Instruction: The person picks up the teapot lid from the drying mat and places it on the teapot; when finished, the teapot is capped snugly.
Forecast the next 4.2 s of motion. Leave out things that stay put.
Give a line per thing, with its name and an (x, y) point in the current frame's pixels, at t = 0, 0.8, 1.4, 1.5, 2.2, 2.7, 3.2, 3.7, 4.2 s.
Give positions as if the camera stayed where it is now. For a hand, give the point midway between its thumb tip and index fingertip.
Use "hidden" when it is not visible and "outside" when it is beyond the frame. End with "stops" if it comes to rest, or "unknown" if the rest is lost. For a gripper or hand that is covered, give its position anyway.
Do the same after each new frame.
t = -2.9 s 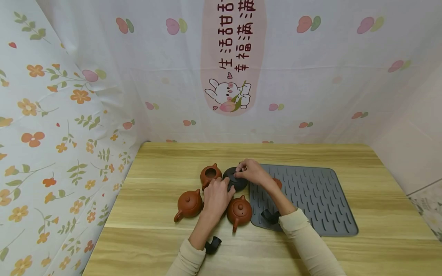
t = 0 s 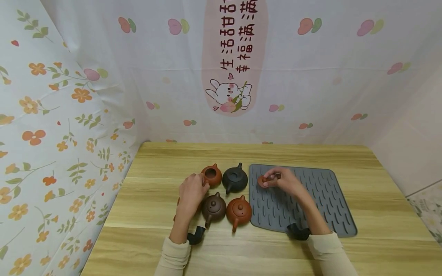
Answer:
red clay teapot lid: (264, 182) (245, 180) (232, 175) (230, 174) (218, 174) (214, 173) stops
right hand: (267, 182) (248, 181) (235, 175) (233, 175) (221, 175) (217, 174) stops

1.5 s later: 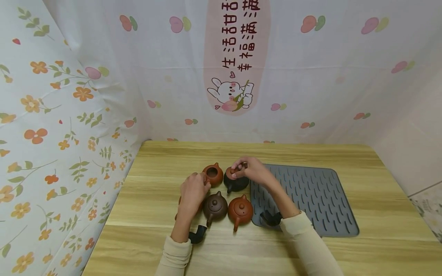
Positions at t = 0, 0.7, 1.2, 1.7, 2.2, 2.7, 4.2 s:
red clay teapot lid: (231, 173) (220, 173) (216, 172) stops
right hand: (234, 174) (222, 174) (218, 173) (217, 173) stops

